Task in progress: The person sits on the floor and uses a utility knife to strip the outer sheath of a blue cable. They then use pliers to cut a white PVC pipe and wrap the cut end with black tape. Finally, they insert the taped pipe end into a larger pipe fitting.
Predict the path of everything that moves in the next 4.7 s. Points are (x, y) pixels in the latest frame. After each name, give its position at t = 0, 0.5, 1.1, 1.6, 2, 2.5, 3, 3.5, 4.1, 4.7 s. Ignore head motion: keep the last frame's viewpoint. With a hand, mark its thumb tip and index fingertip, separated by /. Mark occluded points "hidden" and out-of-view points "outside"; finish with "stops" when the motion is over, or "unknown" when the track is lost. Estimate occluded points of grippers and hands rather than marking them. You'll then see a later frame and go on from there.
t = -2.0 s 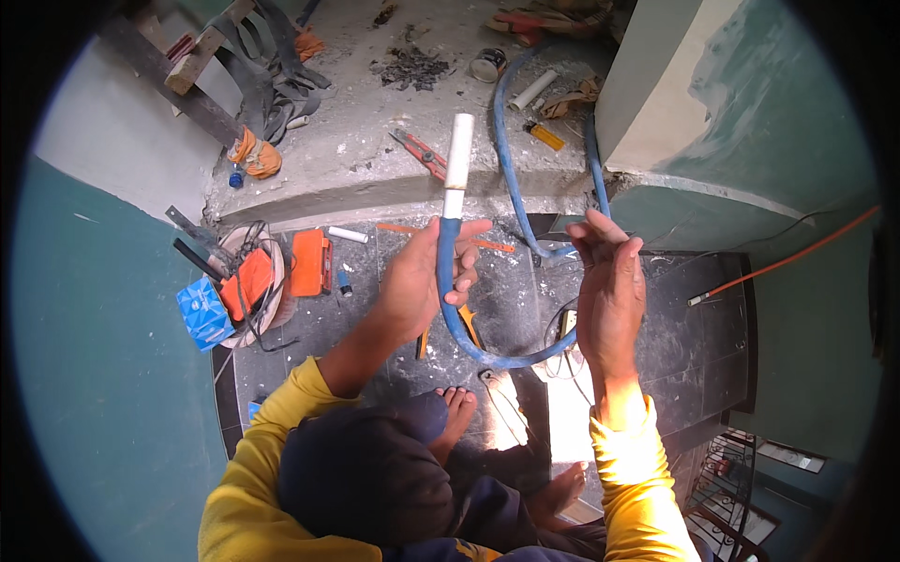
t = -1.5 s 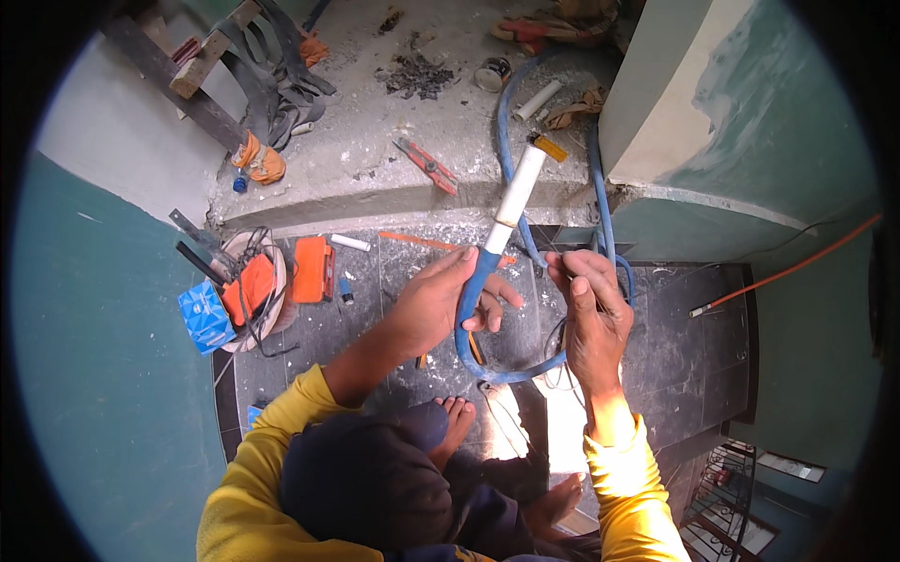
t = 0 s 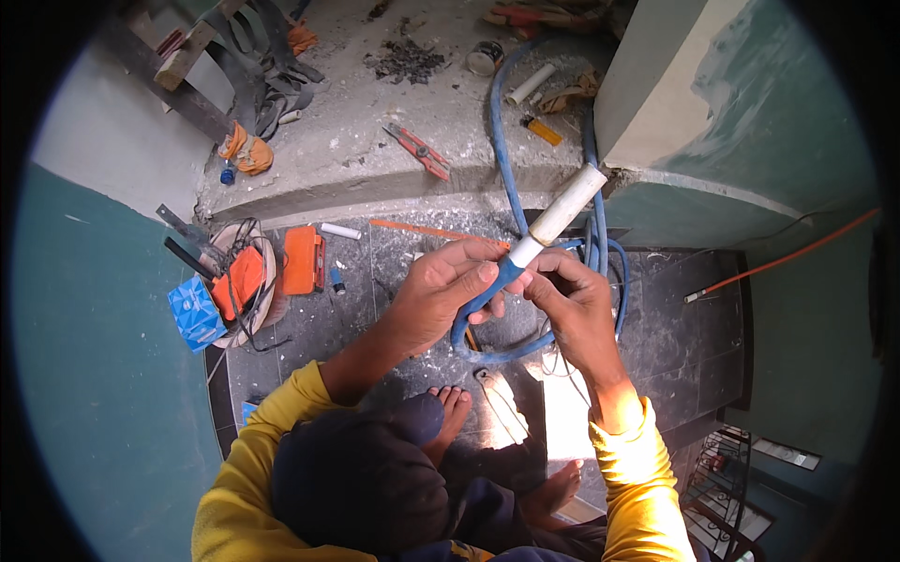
blue hose with white pipe end: (458, 332) (459, 333) (487, 333) (484, 334) (456, 336) (466, 344) (459, 341) (469, 348) (459, 344) (441, 335)
thin tie wire: (526, 273) (517, 268) (521, 271) (514, 270) (514, 258) (512, 265) (497, 264) (508, 265) (494, 257) (436, 233)
left hand: (488, 268)/(507, 256) (486, 263)/(506, 255) (494, 281)/(514, 259) (494, 271)/(510, 244) (491, 255)/(504, 250) (490, 264)/(503, 248) (479, 256)/(489, 246) (496, 282)/(500, 249) (477, 257)/(481, 239) (425, 233)/(432, 221)
right hand: (526, 276)/(518, 275) (524, 271)/(517, 273) (538, 267)/(523, 275) (528, 277)/(518, 273) (529, 277)/(522, 265) (524, 283)/(519, 267) (511, 283)/(510, 270) (523, 276)/(519, 275) (509, 281)/(512, 273) (514, 434)/(516, 411)

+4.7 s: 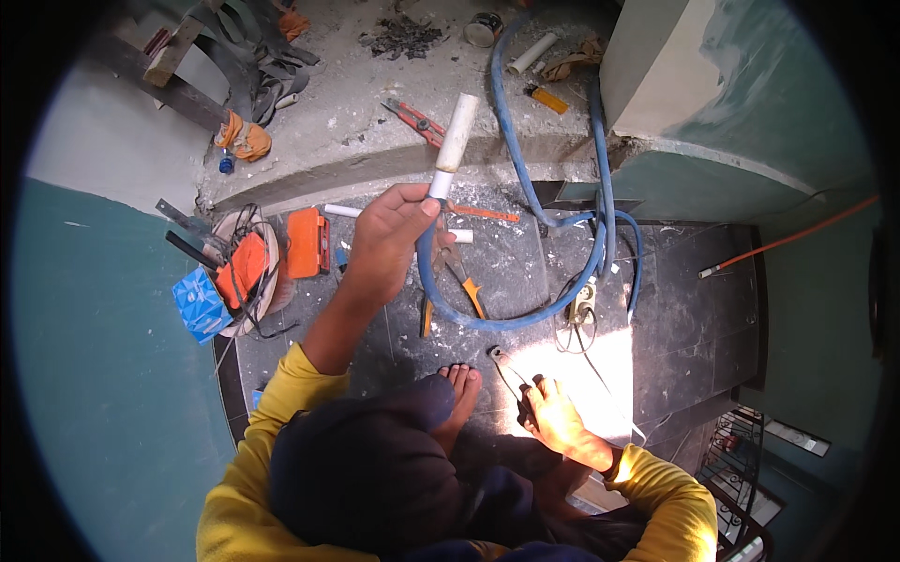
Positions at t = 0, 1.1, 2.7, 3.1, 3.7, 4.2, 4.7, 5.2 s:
blue hose with white pipe end: (450, 312) (464, 324) (453, 330) (449, 324) (455, 321) (449, 328) (457, 336) (456, 331)
metal pincers: (515, 382) (565, 293) (558, 300) (550, 263) (550, 273) (551, 278) (560, 261) (575, 269)
thin tie wire: (442, 205) (500, 252) (496, 255) (480, 224) (482, 234) (482, 234) hidden hidden
left hand: (429, 205)/(437, 193) (485, 251)/(497, 220) (487, 257)/(499, 233) (468, 226)/(475, 213) (470, 239)/(482, 216) (471, 232)/(486, 214) (475, 228)/(487, 214) (485, 253)/(497, 231)
right hand: (528, 413)/(530, 390) (594, 362)/(592, 335) (580, 365)/(580, 338) (585, 317)/(602, 264) (595, 305)/(583, 296) (572, 337)/(583, 290) (606, 304)/(607, 288) (632, 297)/(632, 284)

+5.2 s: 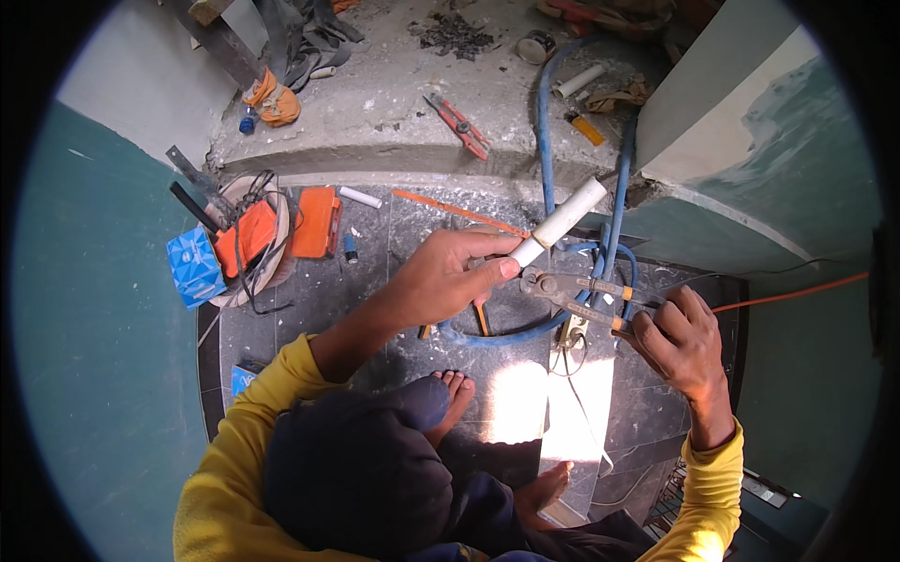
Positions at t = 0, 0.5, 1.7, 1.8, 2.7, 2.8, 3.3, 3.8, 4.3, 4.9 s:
metal pincers: (588, 296) (586, 288) (571, 288) (571, 287) (570, 302) (569, 305) (572, 279) (568, 291) (564, 275) (552, 297)
left hand: (513, 268)/(523, 248) (508, 247)/(518, 231) (515, 249)/(522, 226) (515, 249)/(522, 227) (514, 250)/(532, 226) (513, 252)/(532, 228) (512, 240)/(520, 225) (509, 237)/(519, 216) (504, 228)/(512, 211) (498, 240)/(508, 222)
right hand: (638, 331)/(642, 319) (607, 331)/(629, 323) (594, 346)/(616, 328) (594, 346)/(616, 327) (601, 344)/(595, 323) (602, 344)/(586, 332) (605, 323)/(630, 285) (600, 341)/(598, 310) (598, 324)/(619, 282) (584, 360)/(583, 308)

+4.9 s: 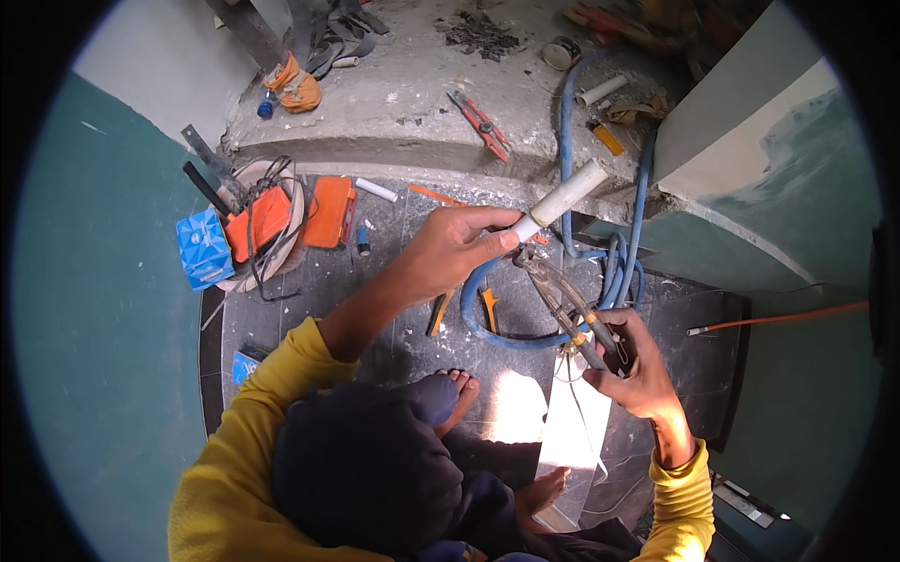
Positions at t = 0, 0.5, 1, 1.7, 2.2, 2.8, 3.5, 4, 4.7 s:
blue hose with white pipe end: (477, 330) (479, 335) (442, 328) (433, 322) (427, 294) (465, 341) (440, 337) (448, 334) (443, 330)
metal pincers: (565, 302) (544, 362) (498, 392) (477, 372) stops
left hand: (519, 243)/(528, 225) (473, 222)/(492, 214) (399, 210)/(411, 205) (418, 178)/(425, 174) (408, 162)/(441, 178) (486, 259)/(485, 252) (437, 227)/(469, 249) (460, 248)/(483, 257) (473, 264)/(483, 283)
right hand: (593, 367)/(596, 315) (558, 414)/(555, 386) (517, 418)/(515, 408) (662, 503)/(673, 478) (578, 340)/(575, 332) (472, 216)/(484, 220) (460, 216)/(456, 207) (482, 190)/(481, 187) (497, 154)/(491, 176)

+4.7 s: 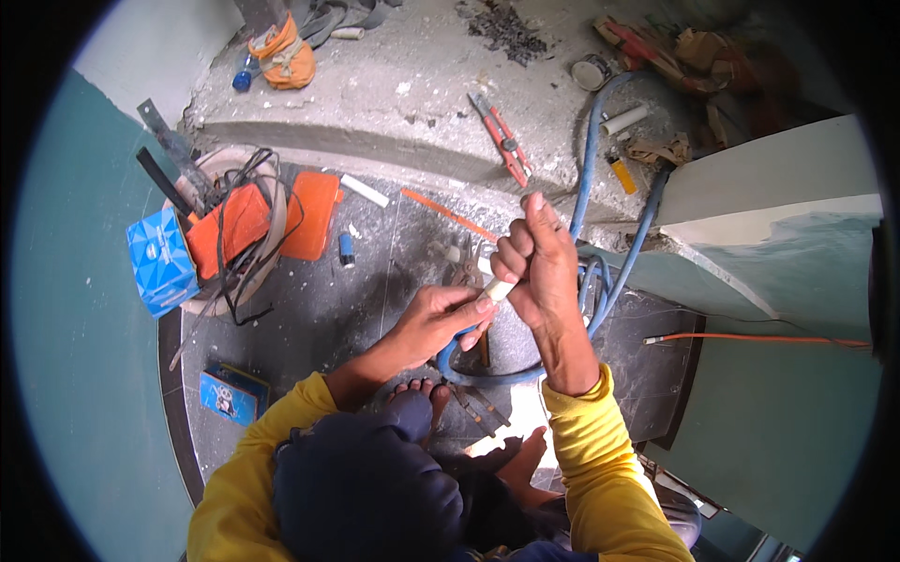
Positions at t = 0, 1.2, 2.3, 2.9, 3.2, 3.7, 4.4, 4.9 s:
short white PVC pipe: hidden hidden (489, 242) (492, 272) (471, 292) (420, 250) (433, 260) (423, 264)
small metal glue can: hidden (437, 276) hidden (411, 269) hidden hidden hidden hidden
left hand: (487, 304)/(492, 322) (400, 261)/(439, 259) (456, 322)/(458, 293) (484, 301)/(485, 264) (462, 307)/(471, 276) (410, 234)/(420, 226) (430, 256)/(417, 225) (423, 246)/(408, 243)
right hand: (537, 195)/(525, 216) (453, 304)/(461, 254) (504, 260)/(517, 246) (504, 289)/(509, 269) (478, 315)/(474, 308) (491, 297)/(494, 266) (443, 298)/(438, 300) (451, 288)/(455, 262)

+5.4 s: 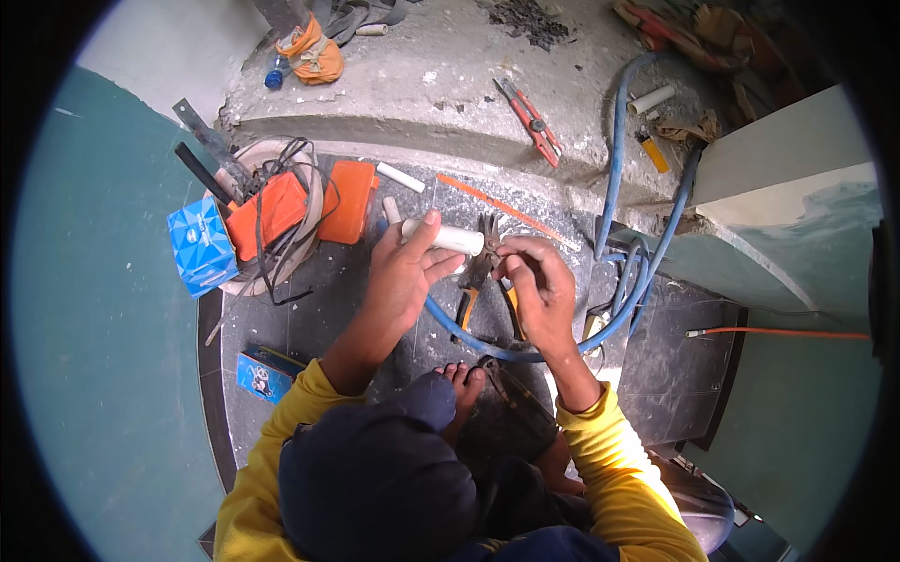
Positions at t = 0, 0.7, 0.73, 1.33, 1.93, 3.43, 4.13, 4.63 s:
short white PVC pipe: (444, 237) (417, 265) (421, 264) (441, 263) (440, 264) (426, 279) (419, 276) hidden
small metal glue can: hidden (447, 257) (447, 256) (454, 248) (455, 254) (484, 303) (490, 308) (488, 267)
left hand: (428, 216)/(436, 221) (443, 280)/(429, 238) (445, 279)/(433, 237) (459, 272)/(452, 235) (465, 271)/(451, 243) (490, 348)/(504, 314) (482, 349)/(505, 308) (485, 301)/(482, 253)
right hand: (508, 261)/(502, 241) (443, 268)/(462, 248) (444, 268)/(462, 248) (457, 261)/(466, 239) (461, 267)/(465, 240) (486, 297)/(514, 290) (499, 312)/(501, 275) (506, 290)/(504, 248)

